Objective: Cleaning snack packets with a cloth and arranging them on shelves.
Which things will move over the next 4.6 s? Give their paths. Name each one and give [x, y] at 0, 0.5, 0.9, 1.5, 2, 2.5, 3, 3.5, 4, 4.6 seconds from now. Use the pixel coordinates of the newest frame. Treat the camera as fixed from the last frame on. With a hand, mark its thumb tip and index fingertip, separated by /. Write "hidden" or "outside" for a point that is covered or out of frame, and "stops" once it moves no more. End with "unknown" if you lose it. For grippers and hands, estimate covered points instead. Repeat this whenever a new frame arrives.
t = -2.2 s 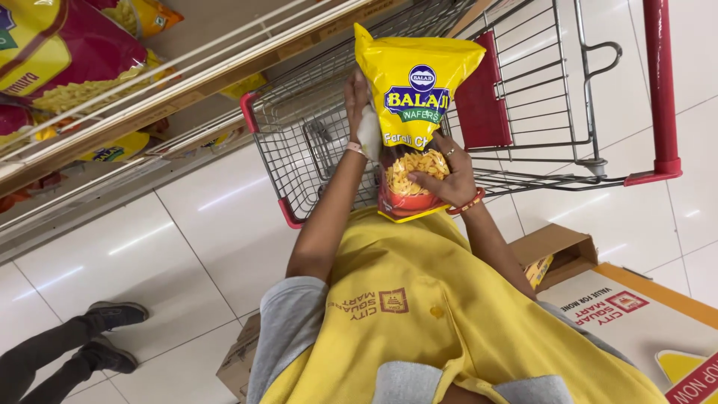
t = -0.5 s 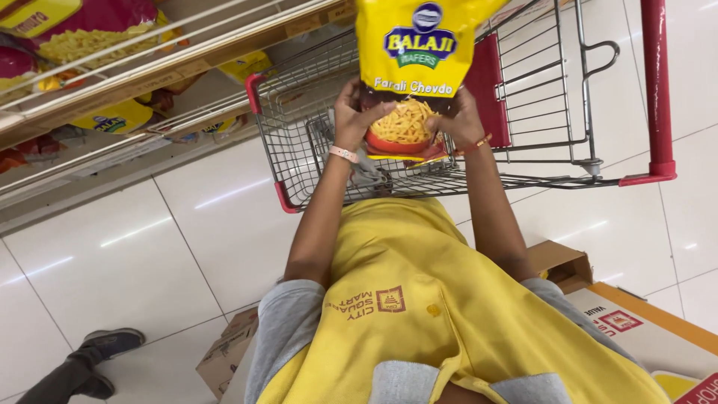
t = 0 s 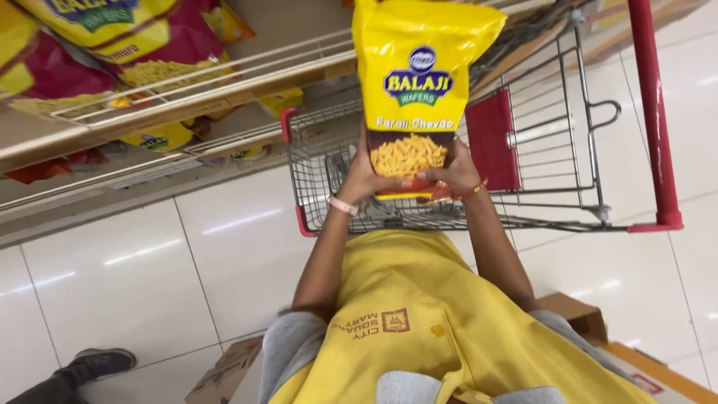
yellow Balaji Farali Chevdo packet: [417, 99] [359, 72] outside outside hidden hidden hidden hidden hidden outside
left hand: [408, 178]/[368, 113] [375, 176]/[316, 109] [344, 115]/[267, 26] outside unknown
right hand: [420, 173]/[426, 137] [392, 161]/[391, 117] [365, 94]/[360, 32] outside outside outside outside unknown

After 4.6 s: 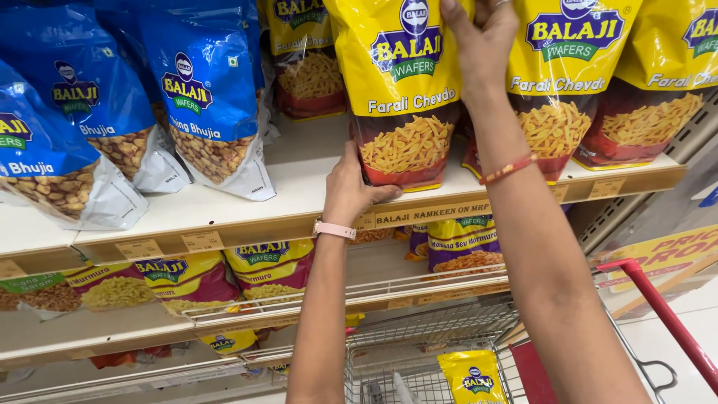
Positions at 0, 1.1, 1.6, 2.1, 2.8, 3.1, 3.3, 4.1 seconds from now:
yellow Balaji Farali Chevdo packet: [402, 81] [408, 90] [394, 130] hidden hidden hidden hidden hidden
yellow Balaji Farali Chevdo packet: [473, 380] [473, 380] [473, 380] [473, 380] [471, 386] [472, 378] [468, 377] [448, 392]
white-grey cleaning cloth: [397, 391] [397, 391] [397, 391] [397, 391] [411, 403] [399, 403] [401, 401] [485, 371]
left hand: [401, 192]/[362, 143] [402, 185]/[363, 136] [407, 177]/[331, 115] [434, 307]/[416, 286] outside outside outside outside
right hand: [448, 1]/outside [405, 171]/[457, 87] [414, 194]/[464, 142] [464, 345]/[470, 323] outside outside outside [505, 392]/[507, 376]

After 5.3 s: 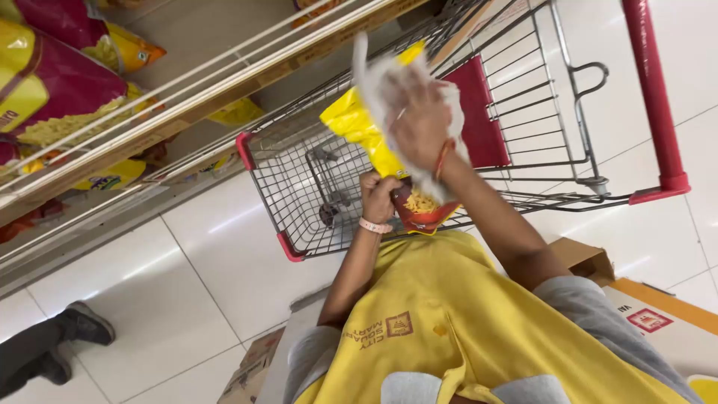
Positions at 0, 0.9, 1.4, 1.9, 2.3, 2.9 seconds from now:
yellow Balaji Farali Chevdo packet: [387, 140] [383, 120] [362, 130] [299, 127] [347, 109] [192, 144]
white-grey cleaning cloth: [406, 112] [468, 175] [440, 166] [411, 171] [394, 193] [354, 245]
left hand: [397, 181]/[399, 183] [354, 159]/[362, 149] [329, 143]/[345, 146] [273, 150]/[284, 143] [321, 190]/[272, 142] [284, 249]/[188, 192]
right hand: [393, 116]/[380, 91] [451, 140]/[439, 146] [431, 134]/[403, 105] [396, 175]/[407, 107] [398, 197]/[372, 154] [315, 216]/[299, 117]

